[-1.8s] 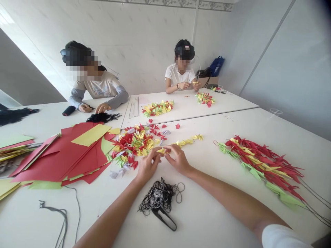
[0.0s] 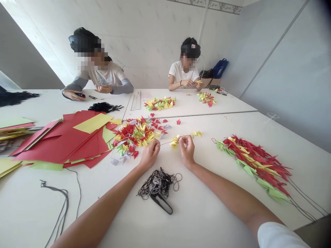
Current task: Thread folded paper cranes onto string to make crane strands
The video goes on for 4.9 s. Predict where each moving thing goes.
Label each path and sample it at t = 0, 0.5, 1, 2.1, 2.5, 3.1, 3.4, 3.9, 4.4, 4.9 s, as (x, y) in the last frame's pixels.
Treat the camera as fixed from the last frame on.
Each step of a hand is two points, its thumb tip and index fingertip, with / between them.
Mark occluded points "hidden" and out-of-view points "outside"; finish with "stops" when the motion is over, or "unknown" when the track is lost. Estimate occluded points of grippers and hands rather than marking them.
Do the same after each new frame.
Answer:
strand of yellow paper cranes: (185, 138) (184, 139) (181, 140) (198, 145) (209, 167) (247, 168) (253, 168) (249, 171) stops
tangled bundle of black and white strings: (159, 183) (159, 183) (159, 183) (159, 183) (159, 183) (159, 183) (159, 183) (159, 183) (165, 149) (159, 151)
left hand: (158, 144)/(158, 148) (168, 157)/(172, 144) (169, 157)/(171, 160) (204, 170)/(205, 173) (203, 160)/(210, 150) (217, 157)/(220, 149) (223, 156)/(228, 150) (164, 182)/(169, 170) (162, 149)/(166, 144) (164, 146)/(163, 140)
right hand: (181, 138)/(181, 140) (173, 147)/(175, 148) (204, 170)/(203, 173) (203, 184)/(200, 191) (252, 190)/(248, 205) unknown

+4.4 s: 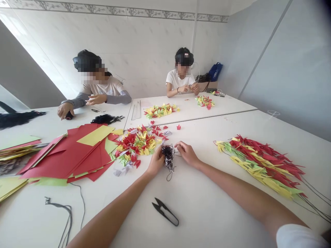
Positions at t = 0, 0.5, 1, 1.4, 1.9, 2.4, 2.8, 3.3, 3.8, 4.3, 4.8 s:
tangled bundle of black and white strings: (168, 156) (162, 159) (167, 163) (169, 169) (174, 171) (170, 183) stops
single black string: hidden hidden (179, 158) (191, 142) (192, 150) (192, 161) (193, 172) (198, 177) (198, 177) stops
left hand: (165, 156)/(168, 150) (165, 153)/(164, 147) (166, 158)/(169, 158) (171, 162)/(172, 162) (171, 169)/(176, 170) (170, 156)/(173, 151) (146, 141)/(148, 140) (135, 136)/(137, 136) (142, 128)/(142, 129) stops
right hand: (177, 147)/(175, 150) (176, 152)/(175, 152) (181, 150)/(183, 151) (203, 119)/(206, 126) unknown

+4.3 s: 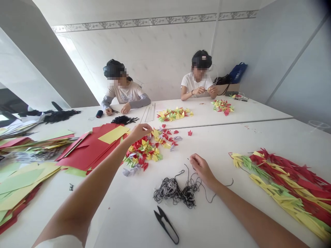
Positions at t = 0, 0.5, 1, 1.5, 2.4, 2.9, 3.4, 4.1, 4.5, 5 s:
left hand: (152, 131)/(151, 132) (151, 132)/(150, 132) (145, 142)/(145, 141) (150, 140)/(153, 139) (148, 136)/(146, 139) (141, 146)/(140, 141) (129, 136)/(133, 137) (138, 141)/(140, 138) (133, 133)/(134, 133) (174, 148)/(176, 149)

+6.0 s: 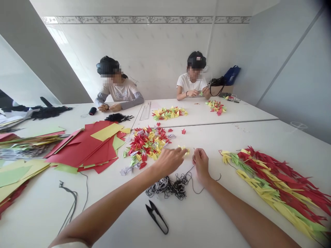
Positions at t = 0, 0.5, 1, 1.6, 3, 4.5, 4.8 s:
left hand: (182, 155)/(185, 154) (147, 144)/(148, 139) (129, 138)/(131, 135) (137, 144)/(135, 137) (175, 160)/(180, 151) (145, 138)/(146, 137) (154, 141)/(154, 142)
right hand: (195, 149)/(196, 154) (189, 151)/(190, 157) (186, 152)/(188, 158) stops

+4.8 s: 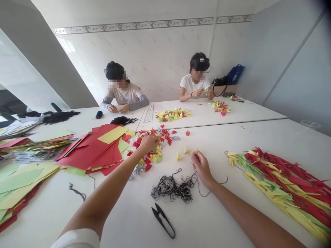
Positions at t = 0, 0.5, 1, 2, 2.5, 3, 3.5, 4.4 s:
left hand: (158, 143)/(158, 144) (147, 138)/(148, 140) (156, 146)/(158, 145) (169, 137)/(171, 136) (155, 135)/(157, 134) (161, 138)/(160, 143) (184, 167)/(183, 161) (185, 161)/(186, 168)
right hand: (191, 154)/(193, 160) (190, 155)/(192, 160) (190, 155)/(192, 161) (186, 166)/(189, 172) (183, 168)/(187, 172) (189, 158)/(192, 164) (191, 155)/(193, 162) (197, 151)/(192, 157)

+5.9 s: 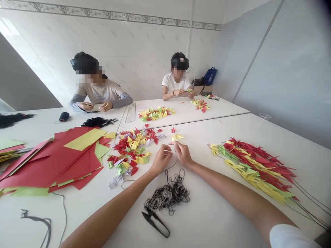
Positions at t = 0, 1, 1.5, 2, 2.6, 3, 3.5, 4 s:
single black string: (171, 166) (158, 163) (159, 166) stops
left hand: (173, 152)/(171, 150) (163, 144)/(163, 148) (166, 147)/(168, 150) (163, 144)/(164, 149) (162, 144)/(162, 149) (162, 144)/(162, 149) (167, 147)/(166, 151) (164, 145)/(163, 150)
right hand: (175, 143)/(168, 145) (166, 143)/(167, 146) (167, 146)/(169, 150) (170, 140)/(171, 145) (169, 142)/(168, 147) stops

